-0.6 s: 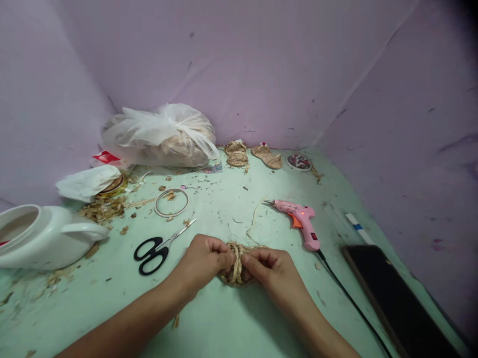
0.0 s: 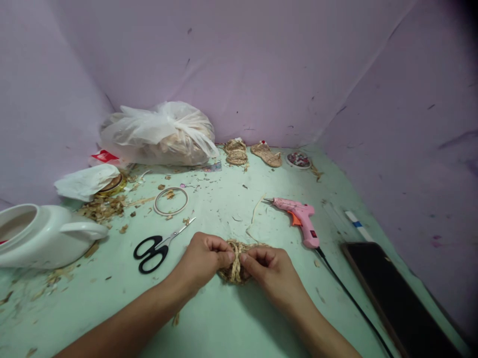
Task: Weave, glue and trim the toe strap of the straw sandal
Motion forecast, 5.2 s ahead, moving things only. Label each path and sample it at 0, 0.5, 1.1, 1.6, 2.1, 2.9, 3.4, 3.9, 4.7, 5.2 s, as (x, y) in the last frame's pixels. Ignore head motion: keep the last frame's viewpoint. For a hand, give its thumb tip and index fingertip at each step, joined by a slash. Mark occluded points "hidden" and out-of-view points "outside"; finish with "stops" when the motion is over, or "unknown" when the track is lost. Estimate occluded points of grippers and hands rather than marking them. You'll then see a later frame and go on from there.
large woven straw sandal: (241, 261) (242, 262) (244, 258) (244, 258) (248, 268) (245, 259) (235, 257) (239, 257) (244, 255) (244, 255)
short braided straw strip: (176, 318) (176, 318) (176, 318) (176, 318) (176, 318) (176, 318) (176, 318) (176, 318) (176, 318) (187, 254)
left hand: (237, 257)/(235, 263) (235, 252)/(232, 265) (230, 271)/(232, 278) (228, 266)/(230, 274) (220, 256)/(220, 261) (224, 233)/(226, 231) (218, 234)/(224, 236) (225, 241)/(229, 240) (184, 227)/(171, 244) (177, 272)/(171, 273)
right hand: (239, 254)/(245, 273) (245, 255)/(244, 273) (241, 267)/(248, 281) (243, 264)/(247, 282) (265, 259)/(265, 266) (252, 234)/(253, 222) (246, 235)/(241, 231) (248, 236)/(246, 228) (258, 234)/(261, 221) (273, 236)/(273, 226)

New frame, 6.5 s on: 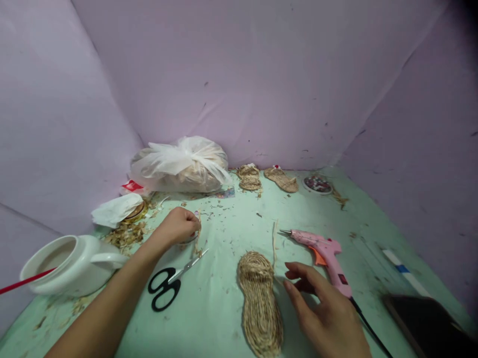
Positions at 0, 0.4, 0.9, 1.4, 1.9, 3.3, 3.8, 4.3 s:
short braided straw strip: (197, 239) (218, 255) (200, 236) (232, 266) (283, 357) hidden hidden hidden
thin roll of white tape: (188, 233) (188, 233) (188, 233) (188, 233) (188, 233) (188, 233) (184, 232) (214, 233)
left hand: (200, 228)/(197, 233) (223, 242)/(216, 249) (206, 238)/(195, 246) (233, 251)/(225, 262) (293, 350)/outside (223, 285)/(232, 292) (170, 246)/(180, 245) (206, 246)/(205, 250)
right hand: (290, 281)/(287, 268) (289, 284)/(284, 284) (307, 272)/(305, 269) (281, 302)/(276, 305) (275, 308)/(274, 327) (262, 337)/outside unknown

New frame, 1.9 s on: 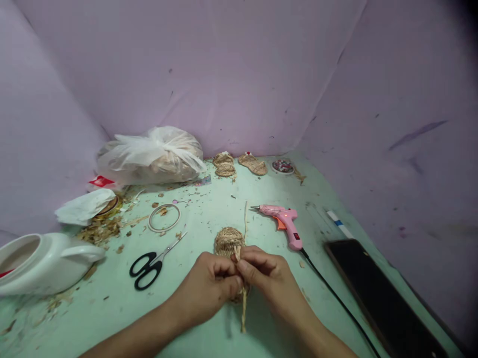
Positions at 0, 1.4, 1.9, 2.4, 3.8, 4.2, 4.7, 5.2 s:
short braided straw strip: (243, 293) hidden hidden hidden (188, 260) (193, 255) (189, 265) (196, 253)
thin roll of white tape: (164, 217) (164, 217) (161, 219) (185, 212) (197, 210) (198, 210) (193, 221) (198, 220)
left hand: (249, 285)/(236, 298) (192, 248)/(200, 253) (147, 234)/(158, 232) (178, 223)/(178, 227) (191, 230)/(199, 242) (191, 231)/(200, 240) (191, 229)/(201, 226) (195, 235)/(206, 233)
right hand: (236, 259)/(236, 274) (227, 282)/(237, 299) unknown

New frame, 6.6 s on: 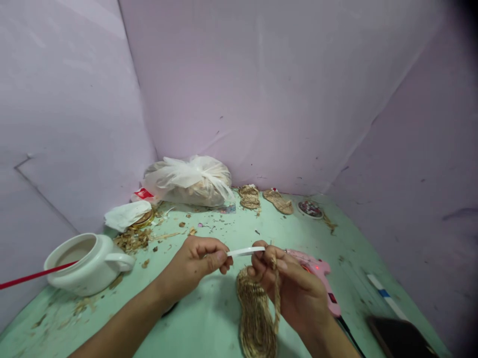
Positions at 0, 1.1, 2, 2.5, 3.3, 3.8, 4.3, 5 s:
short braided straw strip: (277, 293) (271, 297) hidden hidden (234, 298) (241, 281) (248, 266) (246, 265)
thin roll of white tape: (246, 252) (243, 261) (238, 265) (236, 269) (232, 274) (230, 263) (220, 243) (225, 251)
left hand: (230, 255)/(228, 274) (232, 263)/(229, 277) (228, 267)/(231, 277) (226, 272)/(230, 280) (220, 277)/(226, 283) (216, 251)/(240, 268) (224, 264)/(228, 278) (230, 268)/(235, 285)
right hand: (273, 265)/(268, 270) (267, 279)/(265, 282) (246, 285)/(251, 293) (241, 292)/(247, 301) (241, 299)/(242, 308) (248, 285)/(254, 293) (254, 266)/(250, 270) (247, 266)/(248, 277)

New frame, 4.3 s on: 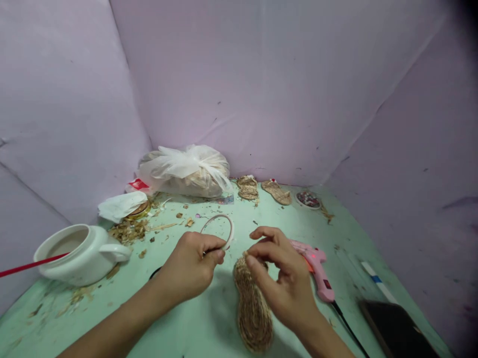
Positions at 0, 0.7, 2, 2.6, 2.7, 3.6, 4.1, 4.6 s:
short braided straw strip: (246, 256) (244, 255) (245, 251) (242, 249) (250, 244) (237, 264) (243, 267) (249, 255)
thin roll of white tape: (217, 233) (223, 241) hidden (168, 224) stops
left hand: (222, 254)/(225, 267) (228, 258)/(233, 274) (204, 229)/(209, 231) (222, 254)/(222, 267) (223, 254)/(223, 268) (237, 254)/(231, 269) (241, 259)/(237, 274) (240, 250)/(235, 264)
right hand: (252, 256)/(248, 260) (245, 255)/(246, 267) (246, 254)/(246, 259) (243, 250)/(241, 253) (247, 245)/(245, 249) (240, 260)/(235, 265) (244, 257)/(240, 266) (258, 261)/(245, 255)

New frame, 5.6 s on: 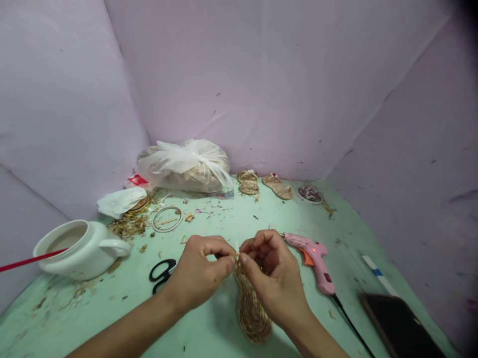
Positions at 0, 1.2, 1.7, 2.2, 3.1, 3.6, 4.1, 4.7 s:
short braided straw strip: (238, 263) (232, 260) (234, 262) (234, 260) (237, 261) (234, 252) (235, 260) (234, 253)
left hand: (236, 261)/(240, 273) (231, 257)/(228, 262) (231, 260)/(232, 266) (231, 259)/(230, 265) (228, 258)/(231, 270) (228, 243)/(227, 257) (229, 255)/(232, 269) (224, 235)/(224, 246)
right hand: (242, 255)/(251, 251) (246, 266)/(230, 265) (235, 262)/(238, 267) (241, 262)/(234, 266) (238, 266)/(238, 278) (239, 255)/(235, 267) (234, 261)/(236, 279) (239, 251)/(239, 271)

